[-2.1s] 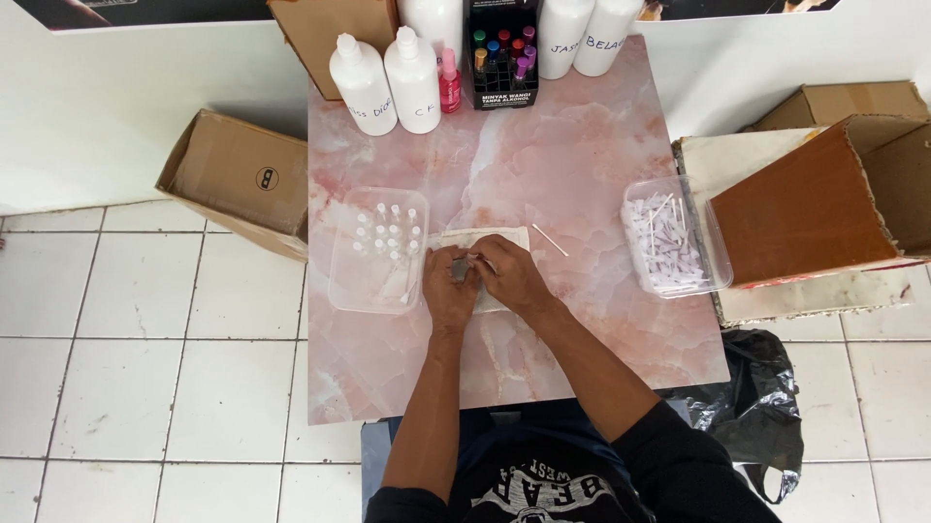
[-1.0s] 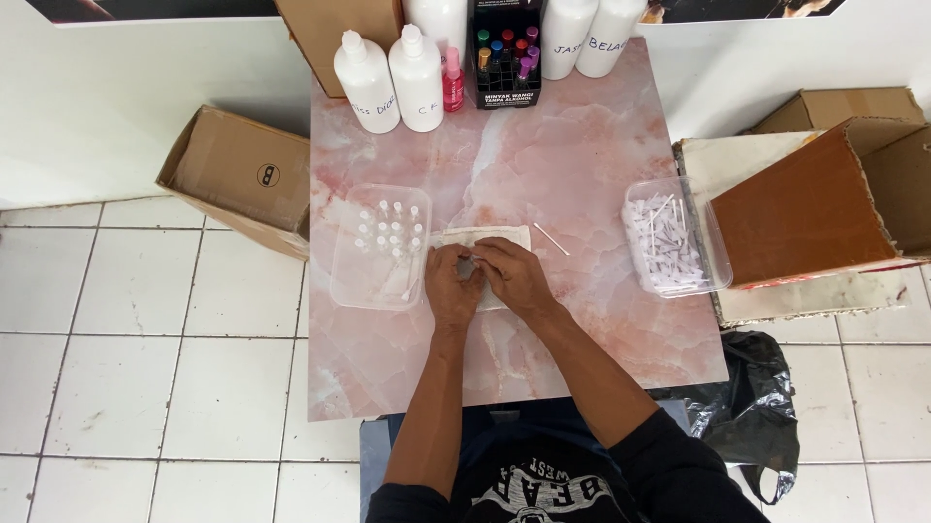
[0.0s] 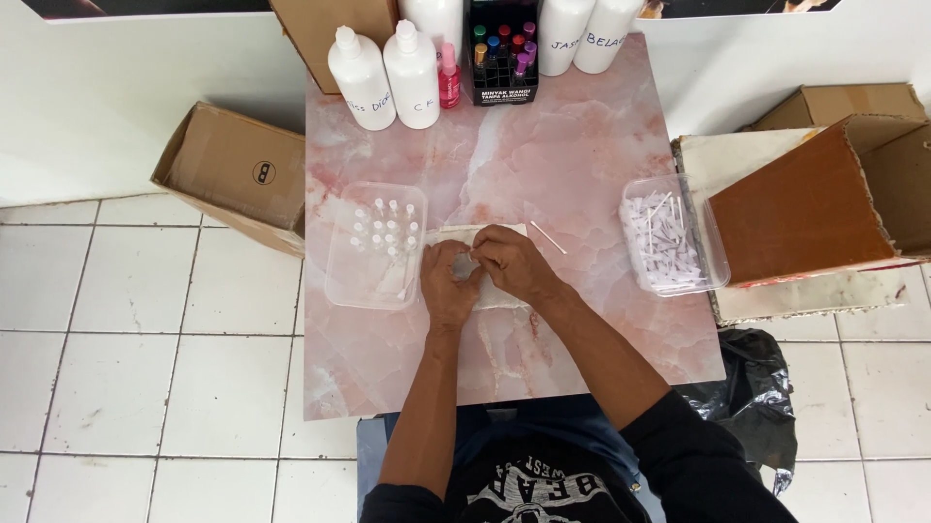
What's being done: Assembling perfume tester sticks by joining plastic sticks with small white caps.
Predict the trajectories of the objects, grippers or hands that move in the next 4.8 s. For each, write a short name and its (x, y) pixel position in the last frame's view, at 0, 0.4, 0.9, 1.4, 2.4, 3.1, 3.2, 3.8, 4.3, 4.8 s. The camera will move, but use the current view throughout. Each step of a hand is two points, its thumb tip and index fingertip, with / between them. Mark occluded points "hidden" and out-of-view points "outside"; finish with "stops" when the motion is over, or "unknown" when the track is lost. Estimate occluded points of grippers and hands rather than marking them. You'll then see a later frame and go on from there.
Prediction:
small clear vial with white cap: (468, 254) (469, 254) (468, 255) (466, 255) (465, 260) (486, 243) (492, 234) (398, 253) hidden hidden
left hand: (482, 262)/(468, 253) (479, 258)/(468, 255) (475, 263)/(470, 254) (473, 259)/(468, 253) (475, 261)/(469, 254) (492, 267)/(462, 234) (494, 274)/(466, 241) (350, 256)/(342, 235) (347, 237)/(358, 257) (355, 228)/(365, 253)
right hand: (478, 256)/(476, 261) (476, 254)/(477, 257) (477, 256)/(480, 260) (474, 252)/(477, 260) (474, 252)/(473, 252) (488, 244)/(484, 240) (494, 234)/(486, 232) (407, 253)/(401, 253) (411, 248)/(417, 259) (408, 250)/(408, 255)

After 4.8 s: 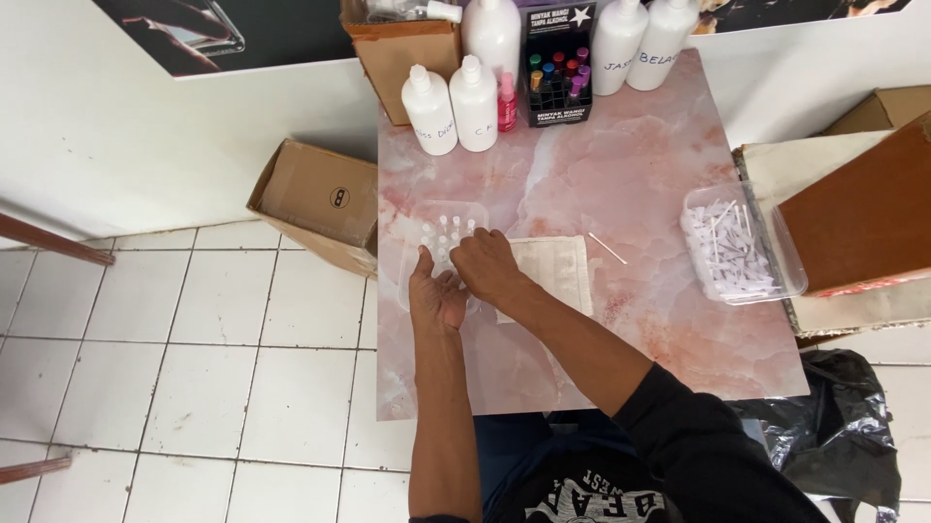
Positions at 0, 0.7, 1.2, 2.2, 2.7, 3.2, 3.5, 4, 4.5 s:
small clear glass vial: hidden hidden hidden hidden hidden hidden outside (711, 191) (533, 253)
left hand: (425, 244)/(430, 269) (489, 239)/(469, 235) (747, 225)/(719, 197) outside outside outside outside (724, 190)/(713, 172) (540, 263)/(527, 246)
right hand: (470, 265)/(470, 269) (483, 273)/(480, 270) (740, 235)/(736, 226) (910, 186)/(903, 182) (884, 176)/(880, 169) outside outside (724, 183)/(728, 176) (542, 248)/(537, 244)

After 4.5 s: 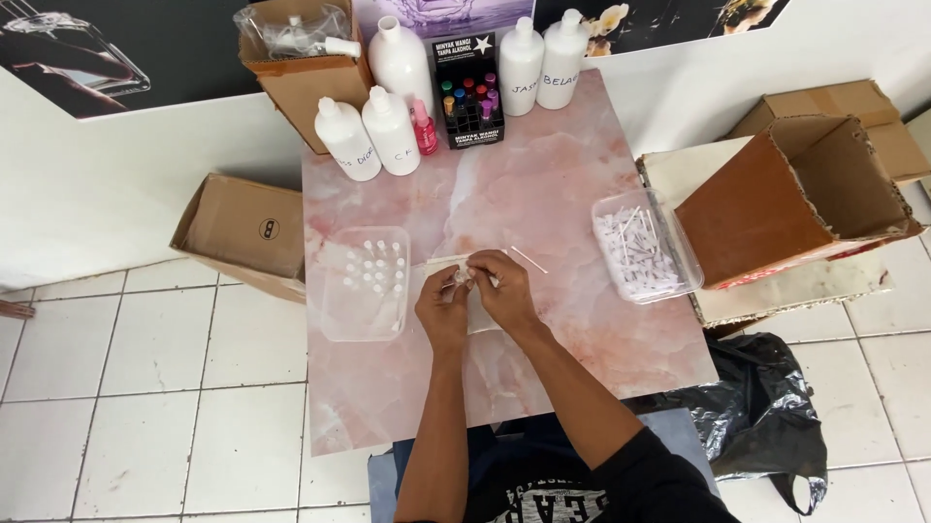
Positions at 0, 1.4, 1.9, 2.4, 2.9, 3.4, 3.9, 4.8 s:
left hand: (472, 282)/(458, 267) (475, 299)/(475, 287) (474, 285)/(467, 271) (465, 284)/(463, 275) (478, 311)/(482, 283) (476, 301)/(469, 278) (477, 292)/(475, 282) (473, 316)/(487, 274)
right hand: (470, 268)/(465, 264) (480, 283)/(475, 277) (487, 287)/(478, 280) (478, 291)/(476, 292) (481, 286)/(480, 280) (484, 287)/(484, 272) (481, 284)/(479, 280) (492, 282)/(482, 275)

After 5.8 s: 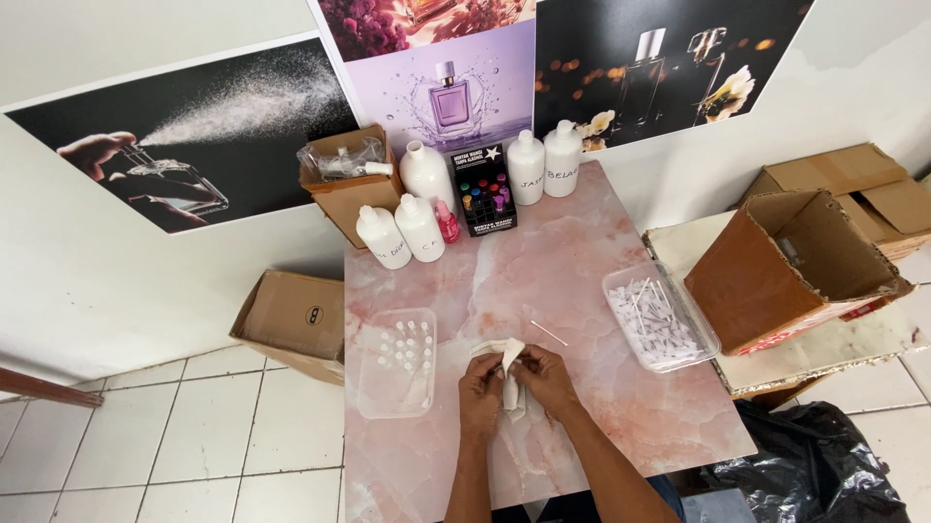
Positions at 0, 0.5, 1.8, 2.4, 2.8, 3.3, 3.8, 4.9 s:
cream cloth: (509, 368) (508, 360) (480, 389) (488, 400) (482, 395) (495, 388) (510, 399) (509, 390)
left hand: (502, 372)/(506, 353) (511, 365)/(500, 354) (487, 371)/(483, 362) (470, 367)/(493, 370) (490, 379)/(487, 373) (493, 373)/(482, 364) (502, 371)/(503, 359) (506, 372)/(499, 362)
right hand: (510, 366)/(505, 348) (507, 362)/(514, 347) (489, 378)/(479, 368) (500, 371)/(499, 367) (491, 375)/(489, 365) (502, 372)/(503, 369) (500, 382)/(503, 357) (512, 377)/(514, 354)

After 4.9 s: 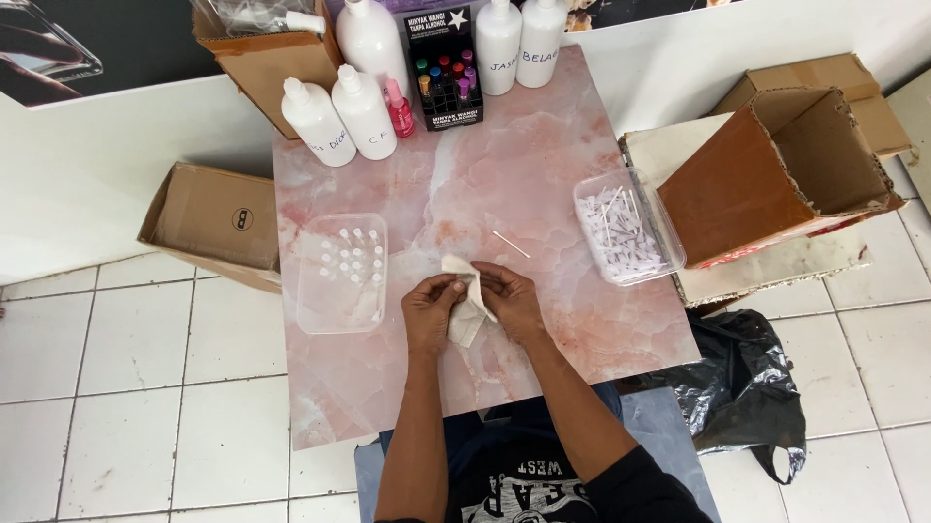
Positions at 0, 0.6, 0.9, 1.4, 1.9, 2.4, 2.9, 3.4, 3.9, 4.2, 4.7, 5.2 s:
cream cloth: (465, 302) (460, 315) (466, 309) (468, 307) (473, 306) (465, 292) (460, 295) (470, 289) (468, 281) (452, 284) (497, 277) (473, 291)
right hand: (470, 289)/(472, 265) (457, 292)/(458, 281) (466, 278)/(464, 280) (469, 291)/(465, 288) (473, 278)/(472, 282) (472, 273)/(484, 265) (487, 272)/(475, 270) (485, 265)/(473, 264) (480, 268)/(473, 266) (464, 281)/(464, 270) (497, 275)/(496, 260) (465, 283)/(464, 284)

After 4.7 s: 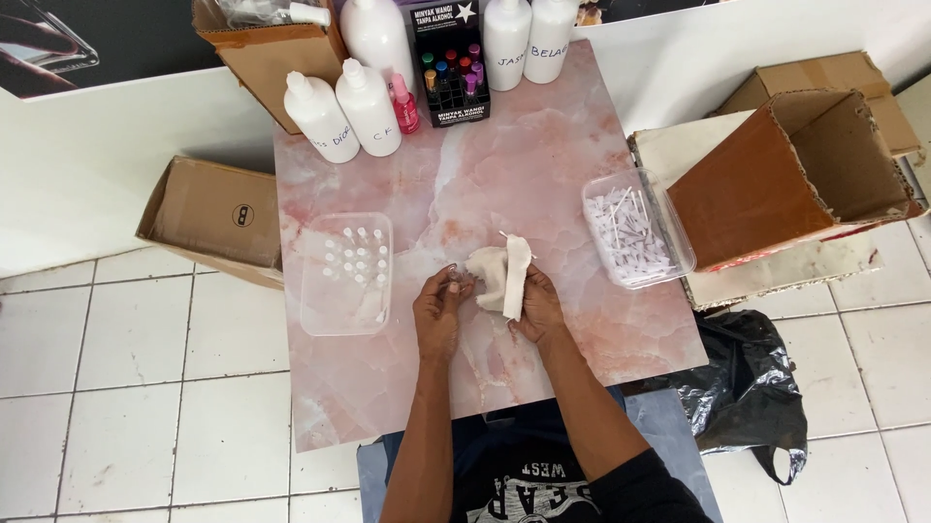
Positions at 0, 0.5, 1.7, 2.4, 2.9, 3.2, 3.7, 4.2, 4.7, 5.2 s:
cream cloth: (503, 276) (480, 290) (482, 293) (485, 286) (483, 287) (477, 292) (480, 284) (483, 283) (475, 286) (479, 274)
left hand: (455, 283)/(455, 266) (472, 288)/(467, 272) (470, 291)/(470, 271) (482, 294)/(479, 277) (464, 288)/(464, 265) (461, 286)/(458, 272) (465, 284)/(465, 281) (461, 281)/(470, 287) (457, 269)/(467, 298) (466, 287)/(467, 282)
right hand: (503, 274)/(502, 259) (472, 283)/(470, 284) (469, 286)/(471, 285) (481, 277)/(477, 272) (472, 285)/(470, 288) (465, 292)/(461, 291) (475, 284)/(468, 290) (479, 288)/(477, 278) (470, 299)/(464, 291) (480, 276)/(477, 297)

